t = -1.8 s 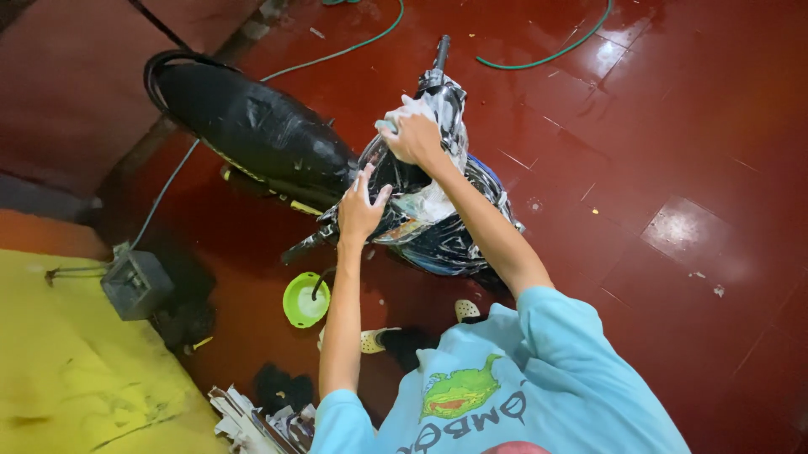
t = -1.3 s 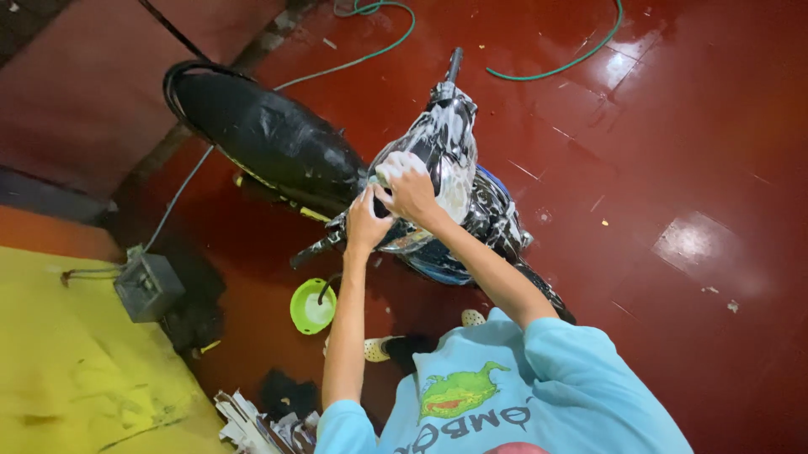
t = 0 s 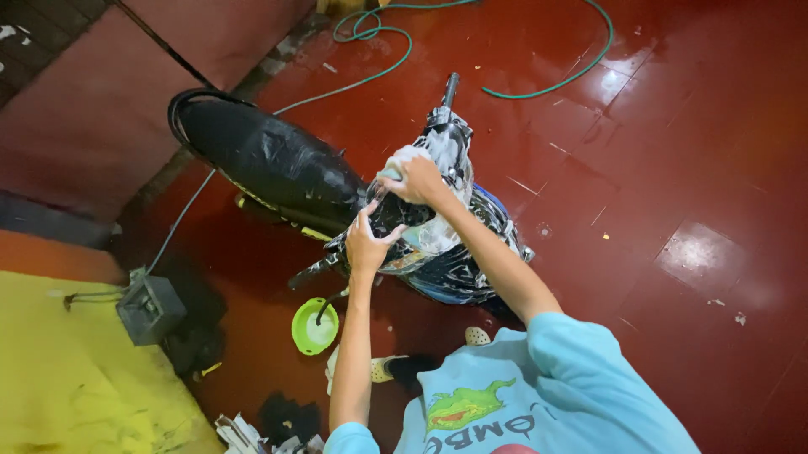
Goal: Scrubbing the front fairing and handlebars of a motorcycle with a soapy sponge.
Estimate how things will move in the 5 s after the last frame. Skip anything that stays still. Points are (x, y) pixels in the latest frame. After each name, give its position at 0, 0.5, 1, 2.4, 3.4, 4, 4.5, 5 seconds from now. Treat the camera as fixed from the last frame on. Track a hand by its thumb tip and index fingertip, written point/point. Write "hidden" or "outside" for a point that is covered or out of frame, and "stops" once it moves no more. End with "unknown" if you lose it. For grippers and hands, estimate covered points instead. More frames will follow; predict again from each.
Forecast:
soapy yellow-green sponge: (399, 165) (392, 147) (409, 199) (396, 181) (395, 164) (418, 162) (391, 180) (392, 167)
left hand: (406, 230)/(376, 205) (407, 236)/(377, 208) (403, 237)/(375, 206) (408, 238)/(375, 209) (411, 237)/(375, 211) (411, 238)/(376, 211) (411, 241)/(377, 221) (410, 240)/(376, 218)
right hand: (381, 184)/(395, 173) (387, 169)/(394, 153) (396, 213)/(388, 191) (377, 195)/(387, 186) (376, 185)/(387, 175) (402, 186)/(414, 177) (380, 199)/(392, 188) (375, 185)/(391, 175)

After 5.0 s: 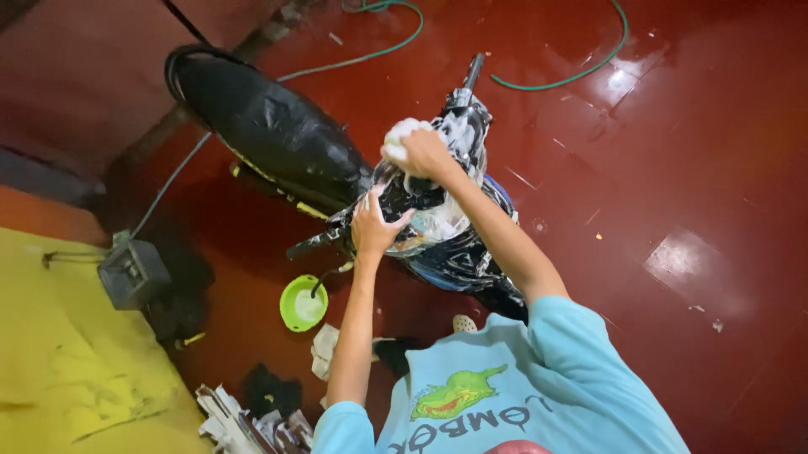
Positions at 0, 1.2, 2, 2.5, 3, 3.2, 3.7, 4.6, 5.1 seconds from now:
soapy yellow-green sponge: (401, 140) (402, 159) (412, 146) (404, 166) (418, 148) (414, 152) (411, 156) (402, 174) (416, 161)
left hand: (414, 216)/(382, 191) (402, 217)/(380, 191) (401, 214)/(381, 187) (402, 211)/(380, 187) (401, 214)/(382, 188) (400, 216)/(382, 189) (400, 218)/(381, 191) (405, 215)/(384, 190) (398, 210)/(381, 192)
right hand: (383, 157)/(399, 149) (384, 168)/(377, 155) (398, 154)/(394, 149) (388, 176)/(392, 164) (403, 159)/(403, 152) (395, 163)/(404, 156) (400, 176)/(411, 163) (384, 186)/(396, 178) (400, 174)/(401, 166)

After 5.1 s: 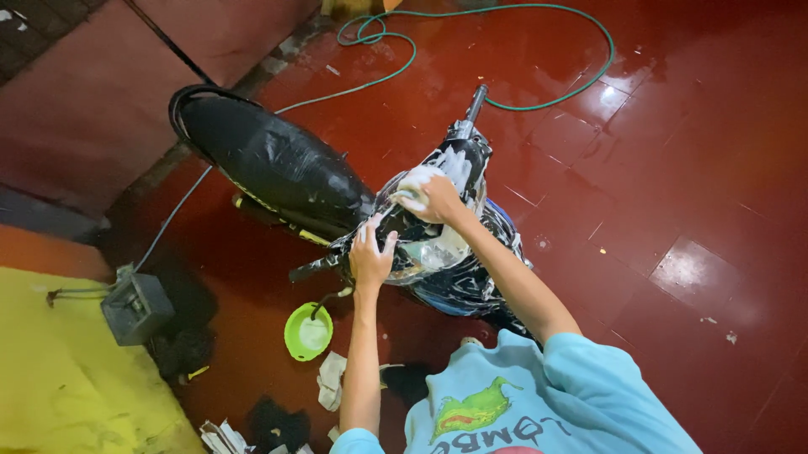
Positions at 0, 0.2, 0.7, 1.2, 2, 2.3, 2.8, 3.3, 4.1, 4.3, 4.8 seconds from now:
soapy yellow-green sponge: (414, 188) (417, 185) (420, 183) (418, 183) (418, 181) (419, 182) (418, 180) (401, 200) (390, 192) (390, 206) (438, 159)
right hand: (400, 201)/(401, 193) (401, 199)/(402, 189) (403, 198)/(404, 189) (404, 196)/(405, 187) (402, 193)/(406, 186) (402, 194)/(405, 186) (401, 191)/(406, 183) (386, 211)/(388, 203) (376, 197)/(389, 198) (376, 218)/(388, 214) (419, 162)/(419, 158)

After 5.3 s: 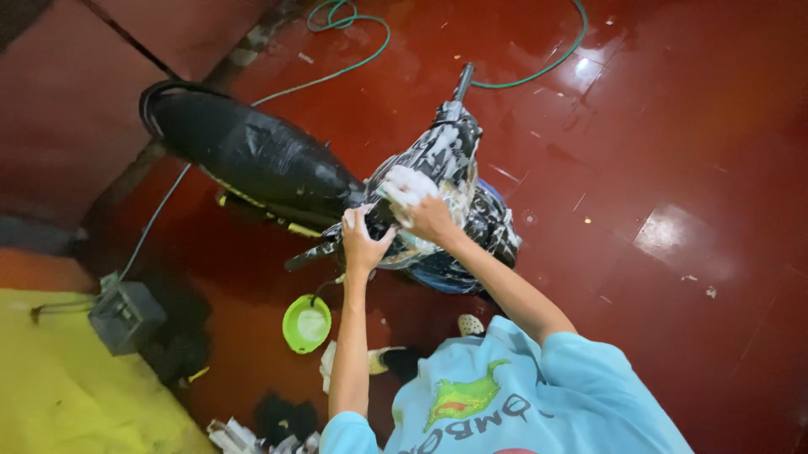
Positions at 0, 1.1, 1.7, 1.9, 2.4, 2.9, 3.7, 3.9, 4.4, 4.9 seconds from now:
soapy yellow-green sponge: (403, 189) (417, 160) (430, 135) (423, 130) (396, 177) (442, 131) (424, 165) (407, 183) (419, 164) (414, 146)
right hand: (393, 204)/(387, 185) (399, 170)/(398, 158) (411, 143)/(409, 131) (405, 141)/(405, 135) (385, 192)/(393, 186) (425, 140)/(423, 140) (406, 172)/(405, 163) (392, 193)/(392, 182) (403, 171)/(405, 164) (396, 157)/(396, 150)

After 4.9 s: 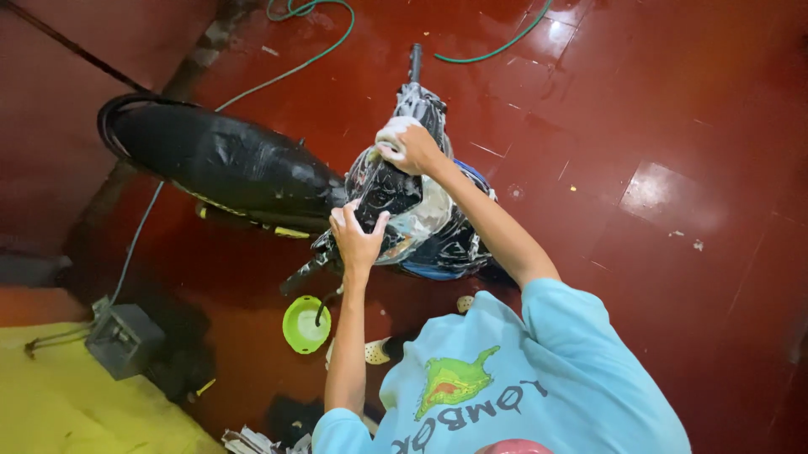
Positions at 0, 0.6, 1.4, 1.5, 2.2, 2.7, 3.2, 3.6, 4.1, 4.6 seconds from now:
soapy yellow-green sponge: (395, 137) (407, 152) (392, 142) (391, 143) (397, 147) (394, 158) (396, 134) (402, 144) (398, 146) (386, 137)
left hand: (390, 217)/(360, 204) (383, 233)/(359, 208) (389, 226)/(358, 213) (388, 226)/(357, 214) (385, 230)/(351, 220) (383, 235)/(351, 219) (382, 227)/(346, 208) (362, 210)/(342, 203) (384, 213)/(351, 198) (386, 231)/(356, 202)
right hand: (378, 152)/(378, 144) (388, 164)/(389, 154) (380, 153)/(380, 147) (379, 154)/(379, 146) (383, 159)/(381, 151) (379, 172)/(376, 159) (377, 146)/(379, 139) (386, 158)/(380, 145) (384, 160)/(382, 150) (388, 150)/(380, 137)

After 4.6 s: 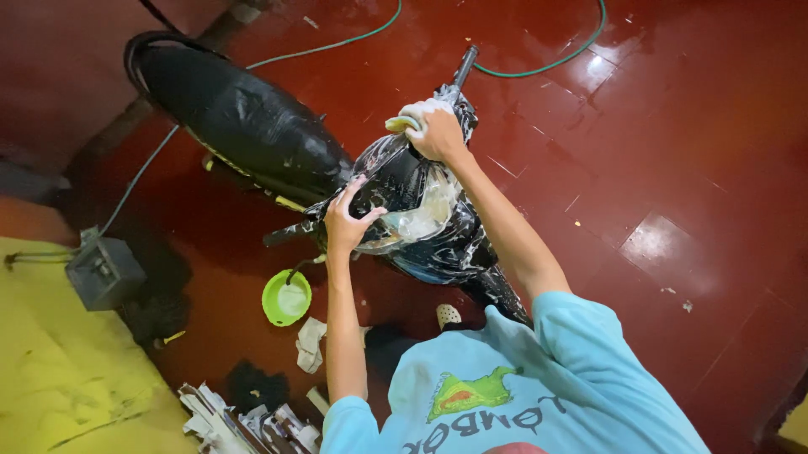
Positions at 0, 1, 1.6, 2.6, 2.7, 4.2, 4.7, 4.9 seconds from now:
soapy yellow-green sponge: (409, 121) (415, 135) (437, 118) (386, 155) (387, 159) hidden hidden hidden
left hand: (389, 214)/(366, 179) (385, 213)/(359, 177) (379, 209)/(369, 175) (353, 187)/(355, 193) (352, 190)/(357, 191) (430, 163)/(415, 147) (390, 185)/(381, 165) (314, 202)/(305, 189)
right hand: (408, 134)/(403, 120) (404, 152)/(406, 137) (410, 121)/(416, 118) (375, 170)/(381, 174) (372, 176)/(383, 176) unknown

